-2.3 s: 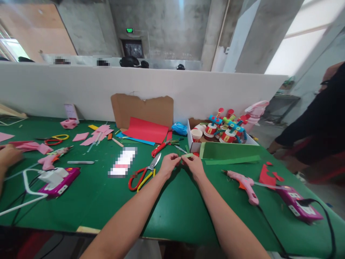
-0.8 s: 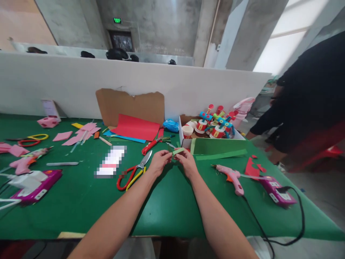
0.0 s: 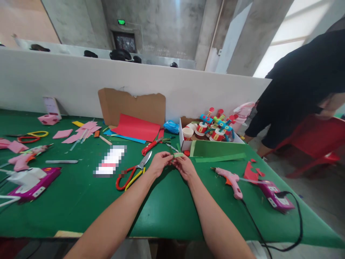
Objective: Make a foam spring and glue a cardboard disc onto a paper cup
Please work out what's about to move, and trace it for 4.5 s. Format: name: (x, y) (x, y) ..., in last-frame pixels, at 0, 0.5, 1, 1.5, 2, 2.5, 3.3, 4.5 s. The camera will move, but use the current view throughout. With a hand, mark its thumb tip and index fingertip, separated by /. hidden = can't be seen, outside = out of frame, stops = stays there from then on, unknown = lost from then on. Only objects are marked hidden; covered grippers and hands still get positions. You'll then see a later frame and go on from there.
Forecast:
light green folded strips: (177, 155) (174, 157) (170, 158) (172, 155) (171, 155) (171, 157) (172, 152) (173, 153)

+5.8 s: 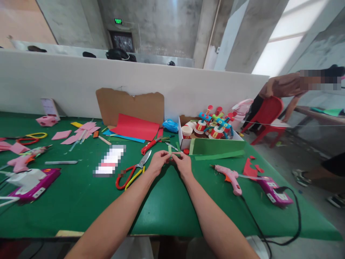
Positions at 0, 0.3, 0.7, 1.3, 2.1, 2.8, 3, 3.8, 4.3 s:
right hand: (172, 154)/(171, 153) (182, 147)/(180, 148) (172, 153)/(173, 153) (171, 154)/(171, 152) (174, 152)/(173, 150) (172, 152)/(171, 153) stops

